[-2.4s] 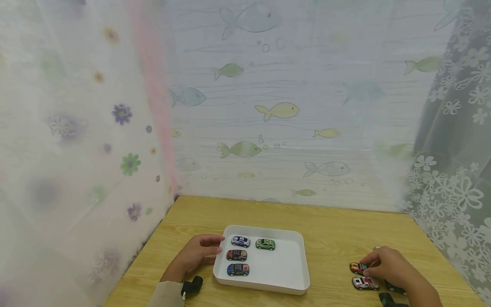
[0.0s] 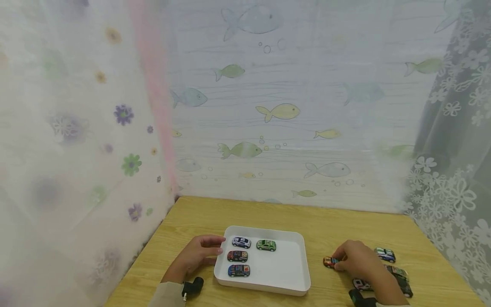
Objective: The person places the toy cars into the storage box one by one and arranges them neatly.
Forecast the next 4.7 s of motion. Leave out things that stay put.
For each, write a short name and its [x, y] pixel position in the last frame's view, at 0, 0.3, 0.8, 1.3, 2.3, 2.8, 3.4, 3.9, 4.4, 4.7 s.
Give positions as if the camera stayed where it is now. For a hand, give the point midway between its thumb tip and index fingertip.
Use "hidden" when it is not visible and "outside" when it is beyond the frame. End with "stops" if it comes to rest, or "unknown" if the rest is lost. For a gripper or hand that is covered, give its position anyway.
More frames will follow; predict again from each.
orange and red toy car: [332, 263] [328, 256] [316, 244] [303, 238] [276, 247] [269, 254] [266, 258] stops
right hand: [330, 264] [327, 258] [315, 246] [302, 241] [275, 251] [268, 255] [266, 258] [265, 258] [266, 256] [276, 252]

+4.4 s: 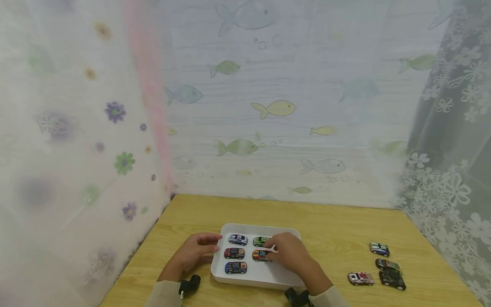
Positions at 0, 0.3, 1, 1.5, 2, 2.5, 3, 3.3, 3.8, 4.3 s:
white and red toy car: [361, 278] [361, 278] [361, 278] [361, 278] [359, 278] [359, 278] [351, 268] [343, 260] [326, 249] [311, 242]
right hand: [263, 253] [272, 249] [318, 253] [355, 270] [359, 278] [359, 279] [350, 270] [341, 261] [325, 250] [310, 244]

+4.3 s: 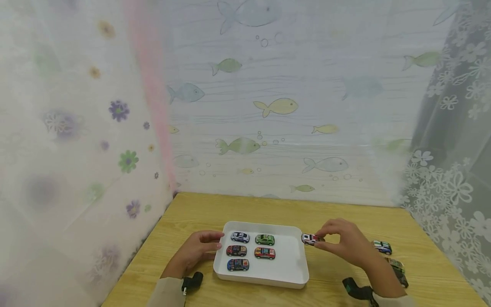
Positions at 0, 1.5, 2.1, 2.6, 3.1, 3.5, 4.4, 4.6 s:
white and red toy car: [312, 240] [273, 256] [266, 267] stops
right hand: [312, 242] [272, 257] [264, 266] [263, 268] [269, 261] [295, 246] [353, 231] [365, 232]

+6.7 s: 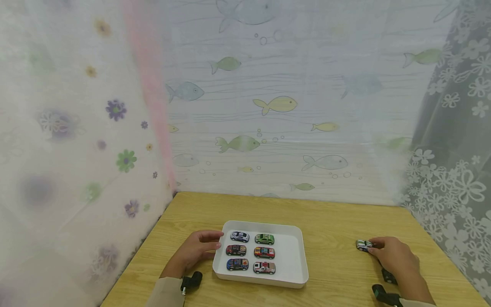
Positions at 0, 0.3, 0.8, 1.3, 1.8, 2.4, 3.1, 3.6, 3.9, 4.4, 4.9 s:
white, blue and green toy car: [365, 246] [361, 247] [348, 247] [342, 249] [334, 250] [323, 237] [301, 228] [291, 232] [288, 238] stops
right hand: [365, 247] [360, 247] [347, 246] [341, 248] [333, 249] [324, 238] [302, 229] [291, 232] [289, 236] stops

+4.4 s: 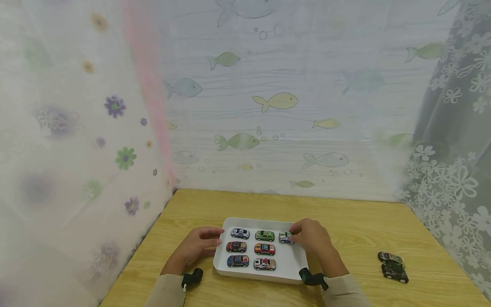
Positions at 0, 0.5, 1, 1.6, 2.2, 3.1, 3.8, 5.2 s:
right hand: [287, 236] [288, 236] [288, 236] [289, 236] [298, 230] [367, 245] [388, 258] [378, 258]

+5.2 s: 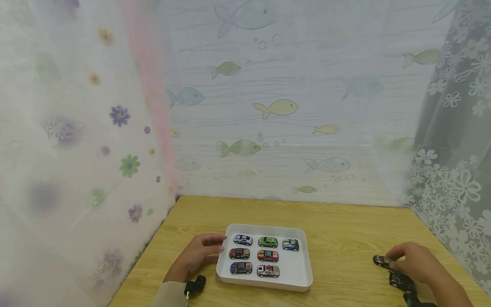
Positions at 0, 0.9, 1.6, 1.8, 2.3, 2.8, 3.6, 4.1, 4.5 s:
dark green and black toy race car: [384, 262] [362, 255] [337, 243] [332, 239] [317, 231] [301, 234] [289, 248] [289, 254] [290, 257]
right hand: [383, 264] [360, 256] [337, 244] [331, 240] [316, 234] [301, 235] [290, 251] [290, 256] [290, 257]

